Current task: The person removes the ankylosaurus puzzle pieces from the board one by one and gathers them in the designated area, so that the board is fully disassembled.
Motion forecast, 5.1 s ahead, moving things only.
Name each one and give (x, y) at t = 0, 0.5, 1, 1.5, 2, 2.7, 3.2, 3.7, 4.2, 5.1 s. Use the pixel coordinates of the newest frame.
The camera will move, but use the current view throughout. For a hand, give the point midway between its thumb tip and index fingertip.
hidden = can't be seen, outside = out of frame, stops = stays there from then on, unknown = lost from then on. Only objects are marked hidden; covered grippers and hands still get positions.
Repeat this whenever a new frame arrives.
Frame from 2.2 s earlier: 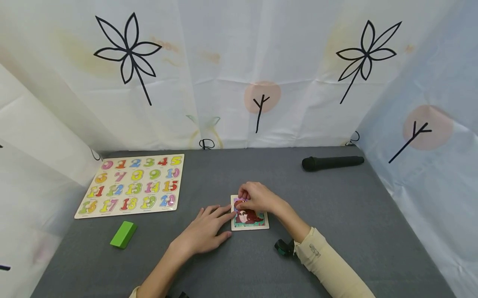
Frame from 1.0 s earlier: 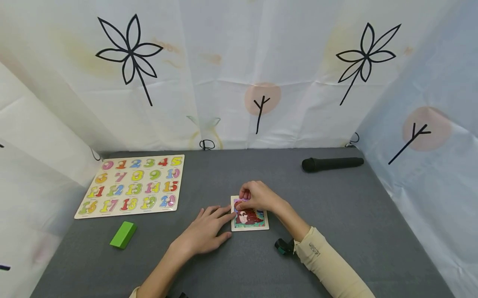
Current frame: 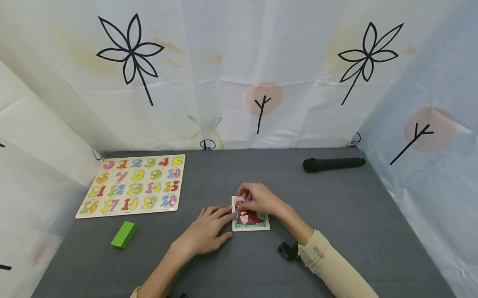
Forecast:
purple and red-brown corner puzzle piece: (240, 203) (240, 202) (255, 196) (276, 193) stops
right hand: (237, 204) (237, 201) (253, 195) (275, 192) (276, 193) (276, 193) (274, 194) (261, 198) (245, 203) (242, 205)

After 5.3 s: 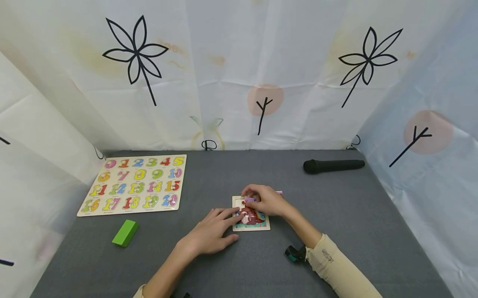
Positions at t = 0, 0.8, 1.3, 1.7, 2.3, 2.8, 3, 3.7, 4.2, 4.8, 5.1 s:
purple edge puzzle piece with orange spikes: (250, 202) (250, 202) (250, 203) (249, 202) (254, 199) (272, 193) (281, 191) (289, 194) stops
right hand: (243, 202) (245, 204) (245, 205) (245, 204) (250, 200) (270, 192) (278, 190) (287, 194) (287, 194) (283, 195) (273, 197)

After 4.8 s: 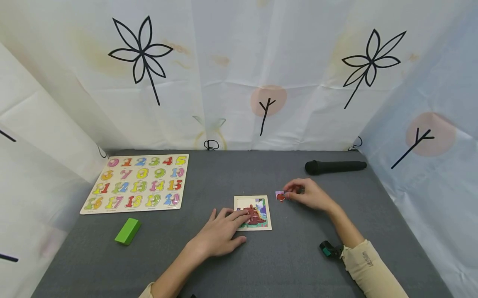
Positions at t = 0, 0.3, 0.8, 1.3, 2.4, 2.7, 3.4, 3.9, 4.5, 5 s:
purple, white and green corner puzzle piece: (261, 204) (261, 204) (261, 204) (261, 204) (263, 200) (273, 198) (301, 192) (306, 196) stops
left hand: (248, 229) (249, 229) (253, 226) stops
right hand: (284, 195) (275, 198) (259, 203) (256, 206) (262, 200) (271, 197) (299, 190) (305, 194) stops

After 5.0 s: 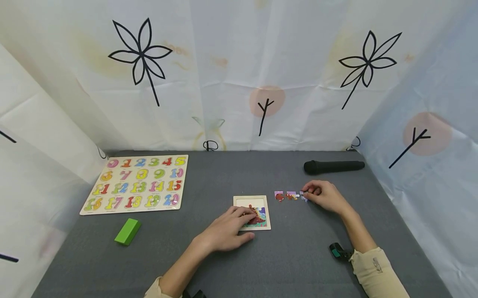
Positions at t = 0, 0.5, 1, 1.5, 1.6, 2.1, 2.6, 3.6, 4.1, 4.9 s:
blue edge puzzle piece with dinosaur face: hidden (241, 212) (241, 212) (241, 212) (241, 212) (240, 212) (241, 211) (251, 209) (270, 205) (280, 206)
left hand: (254, 227) (253, 230) (246, 234) (242, 235) stops
right hand: (303, 194) (302, 193) (286, 194) (253, 203) (247, 205) (237, 210) (237, 214) (251, 208) (267, 205) (278, 205)

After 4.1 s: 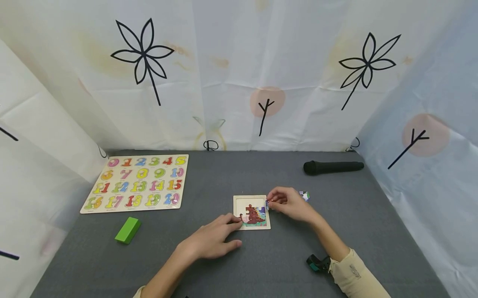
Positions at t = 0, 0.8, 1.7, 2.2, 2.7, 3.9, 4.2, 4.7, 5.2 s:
blue edge puzzle piece with dinosaur face: (270, 204) (280, 206) (279, 207) hidden hidden hidden hidden hidden hidden
right hand: (267, 204) (278, 205) (275, 206) (259, 207) (248, 210) (249, 212) (249, 211) (249, 210) (250, 208)

